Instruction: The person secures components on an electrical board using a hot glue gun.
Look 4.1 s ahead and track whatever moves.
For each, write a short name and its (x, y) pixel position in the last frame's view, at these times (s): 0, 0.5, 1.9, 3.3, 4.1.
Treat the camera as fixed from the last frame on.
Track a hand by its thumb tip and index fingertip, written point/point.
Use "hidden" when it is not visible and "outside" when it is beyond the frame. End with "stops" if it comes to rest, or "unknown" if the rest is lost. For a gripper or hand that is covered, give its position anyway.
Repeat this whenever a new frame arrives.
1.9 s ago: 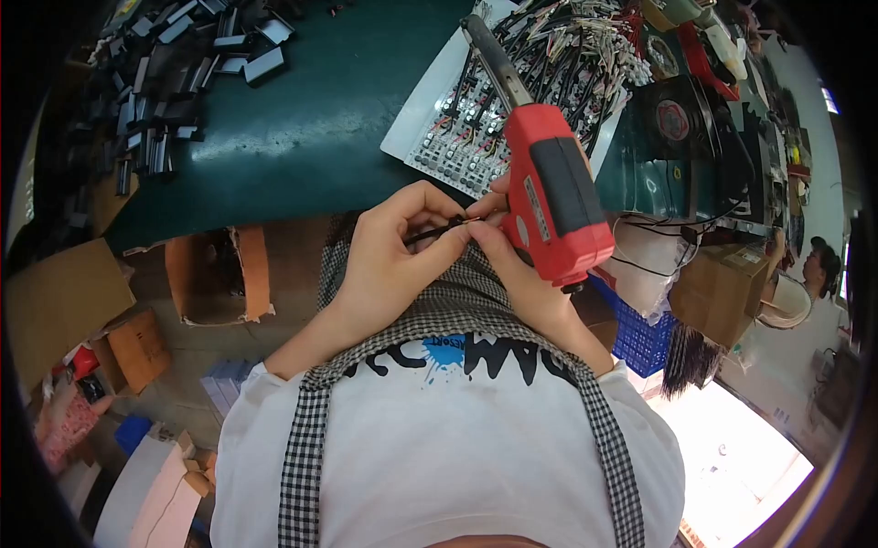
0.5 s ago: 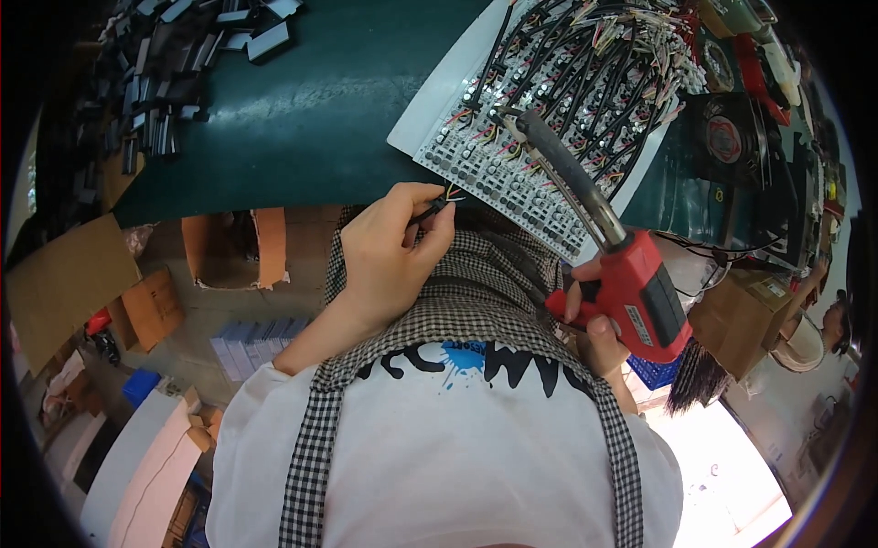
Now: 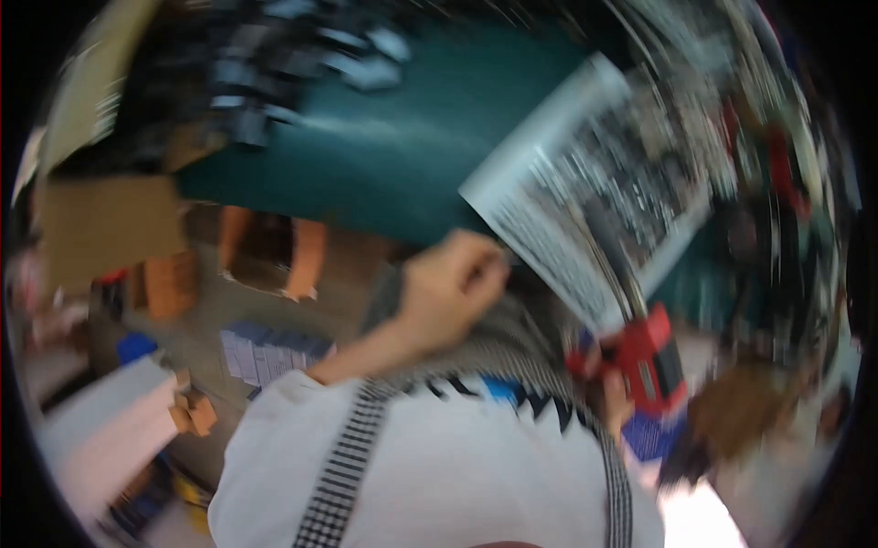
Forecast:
red soldering gun: (639, 342) (652, 245) hidden (637, 164) (650, 141)
black cable with coloured wire ends: (479, 271) (468, 254) hidden hidden hidden
left hand: (500, 268)/(494, 256) (487, 255)/(472, 241) (411, 285)/(406, 280) (415, 272)/(411, 269) (417, 274)/(413, 270)
right hand: (602, 388)/(600, 334) (603, 271)/(572, 239) (631, 213)/(627, 154) (683, 171)/(694, 120) (665, 141)/(681, 113)

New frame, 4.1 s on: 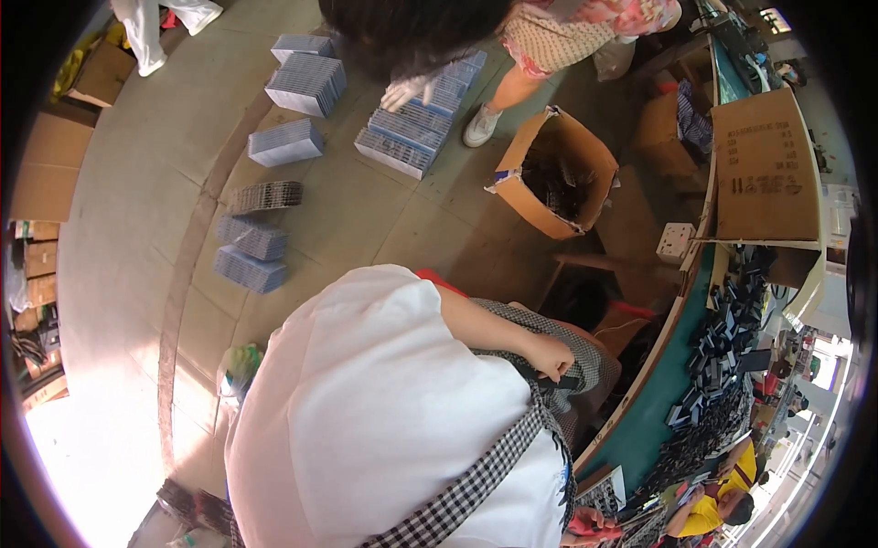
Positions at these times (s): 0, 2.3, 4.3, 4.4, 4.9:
red soldering gun: (590, 521) outside (532, 529) (534, 530) (527, 535)
left hand: (556, 382)/(556, 374) (597, 465)/(605, 462) (595, 467)/(601, 464) stops
right hand: (592, 529)/(604, 537) outside/(515, 528) (538, 532)/(518, 511) (540, 533)/(520, 512) (530, 538)/(515, 516)

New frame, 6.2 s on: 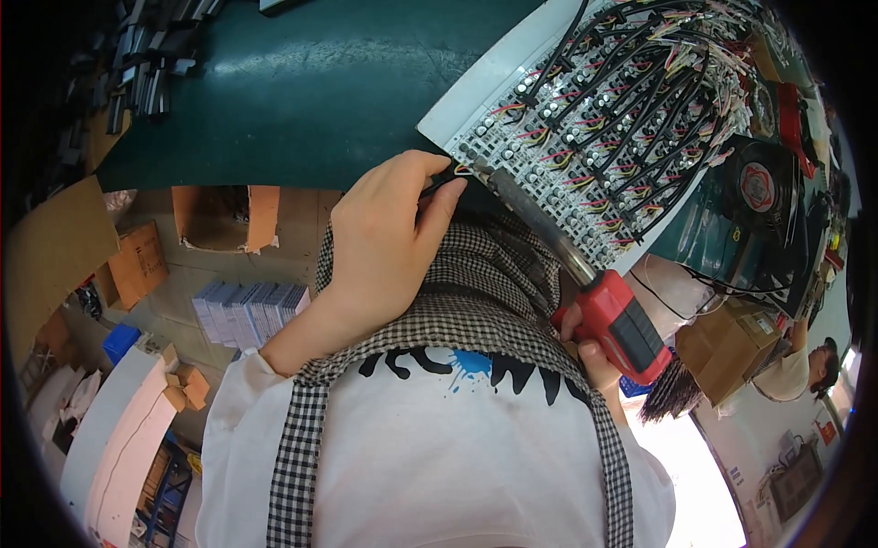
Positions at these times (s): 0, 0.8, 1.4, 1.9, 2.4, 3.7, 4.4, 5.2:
red soldering gun: (606, 300) (642, 284) (615, 296) (626, 293) (642, 280) (613, 295) (609, 298) (648, 279)
black cable with coloured wire ends: (431, 188) (432, 194) (437, 188) (439, 188) (447, 196) (436, 192) (438, 190) (446, 191)
right hand: (578, 349)/(570, 310) (629, 338)/(610, 267) (594, 346)/(581, 302) (607, 345)/(589, 289) (634, 334)/(608, 268) (589, 349)/(579, 297) (588, 346)/(579, 303) (640, 334)/(613, 259)

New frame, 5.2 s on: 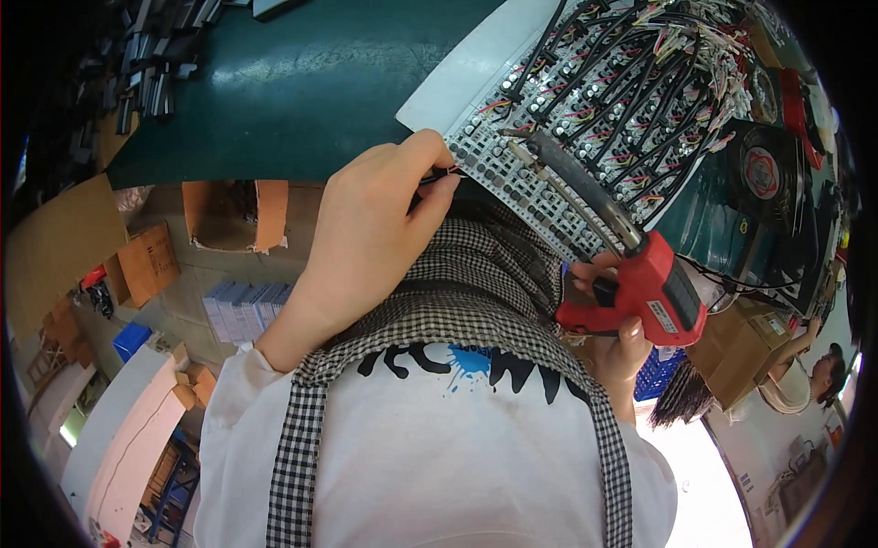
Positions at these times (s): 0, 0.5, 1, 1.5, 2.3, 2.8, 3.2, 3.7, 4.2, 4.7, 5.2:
red soldering gun: (645, 269) (644, 268) (644, 268) (635, 299) (601, 301) (601, 298) (626, 304) (628, 303) (605, 297) (628, 300) (638, 297)
black cable with coloured wire ends: (428, 179) (423, 179) (429, 184) (428, 204) (436, 189) stops
right hand: (636, 326)/(610, 250) (637, 324)/(611, 252) (637, 324)/(609, 255) (623, 347)/(594, 287) (572, 354)/(577, 293) (568, 349)/(580, 288) (602, 359)/(584, 290) (607, 356)/(591, 288) (581, 348)/(572, 303) (604, 356)/(589, 289) (620, 351)/(611, 277)

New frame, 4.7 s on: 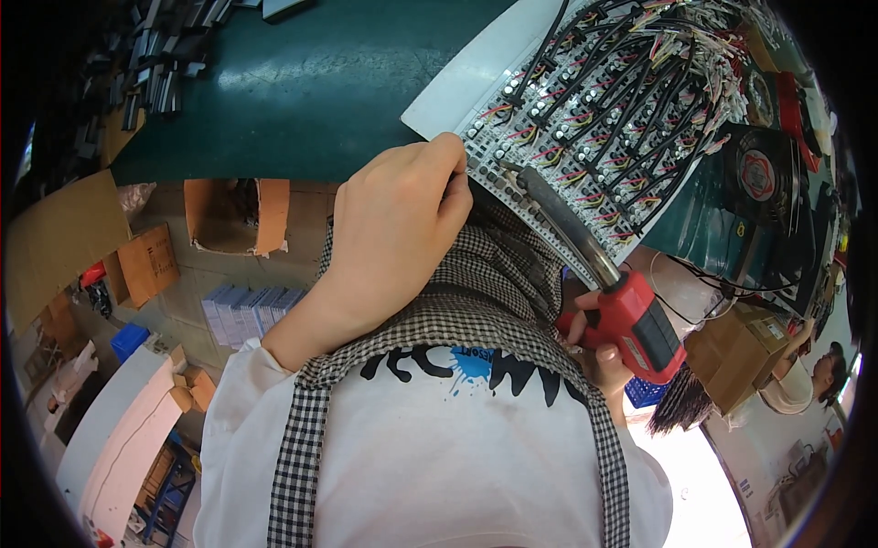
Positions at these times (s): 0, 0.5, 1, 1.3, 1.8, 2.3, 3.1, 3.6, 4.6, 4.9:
red soldering gun: (627, 301) (637, 298) (638, 298) (640, 298) (611, 293) (618, 296) (629, 301) (616, 298) (620, 296) (624, 301)
black cable with coloured wire ends: (446, 190) (446, 190) (447, 179) (421, 194) (441, 167) (445, 165) (450, 180) (464, 170) (463, 169) (454, 173)
left hand: (456, 179)/(446, 178) (456, 179)/(446, 178) (455, 179)/(441, 174) (447, 186)/(444, 182) (452, 176)/(450, 191) (453, 178)/(448, 194) (438, 194)/(441, 171) (424, 188)/(443, 169) (413, 205)/(449, 167) (419, 195)/(439, 169)
right hand: (604, 356)/(589, 291) (620, 351)/(610, 280) (621, 350)/(608, 282) (620, 353)/(605, 282) (590, 346)/(575, 301) (596, 351)/(581, 293) (610, 360)/(596, 288) (592, 357)/(583, 291) (593, 361)/(587, 289) (604, 360)/(589, 292)

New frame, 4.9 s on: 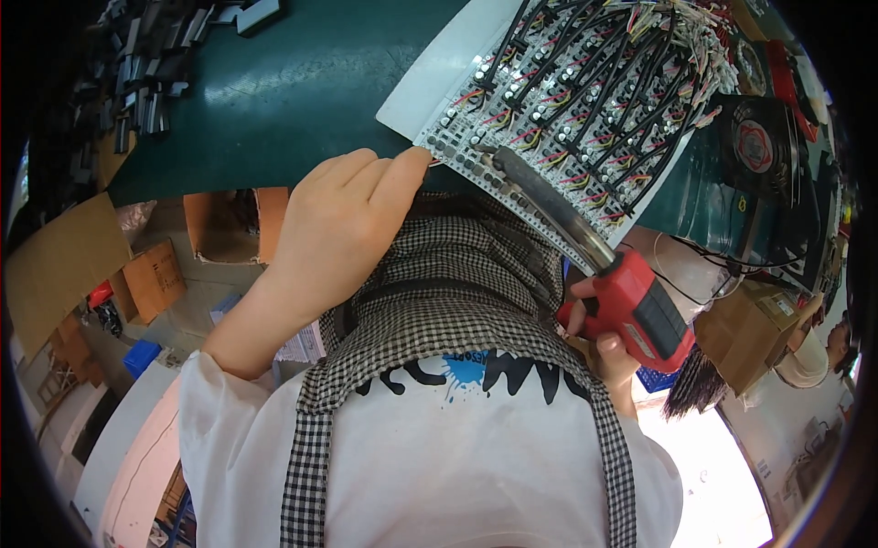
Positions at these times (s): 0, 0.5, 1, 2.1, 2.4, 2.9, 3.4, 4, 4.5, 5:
red soldering gun: (624, 284) (662, 281) (679, 272) (701, 285) (645, 216) (648, 190) (629, 187) (654, 172) (647, 181) (656, 187)
black cable with coloured wire ends: (432, 163) (413, 168) (389, 202) stops
black cable with coloured wire ends: hidden hidden hidden (346, 163) (518, 266) (530, 246) (540, 234) (525, 248) (531, 271) (534, 273)
left hand: (404, 189)/(420, 161) (410, 191)/(408, 173) outside (378, 141)/(380, 113) (524, 274)/(528, 287) (529, 251)/(533, 286) (538, 249)/(529, 266) (525, 214)/(532, 268) (533, 242)/(529, 296) (537, 249)/(533, 299)
right hand: (605, 346)/(588, 276) (649, 337)/(629, 262) (668, 315)/(661, 252) (667, 328)/(665, 267) (543, 279)/(579, 229) (548, 258)/(578, 208) (547, 235)/(587, 199) (559, 227)/(595, 182) (564, 249)/(589, 198) (570, 256)/(594, 201)

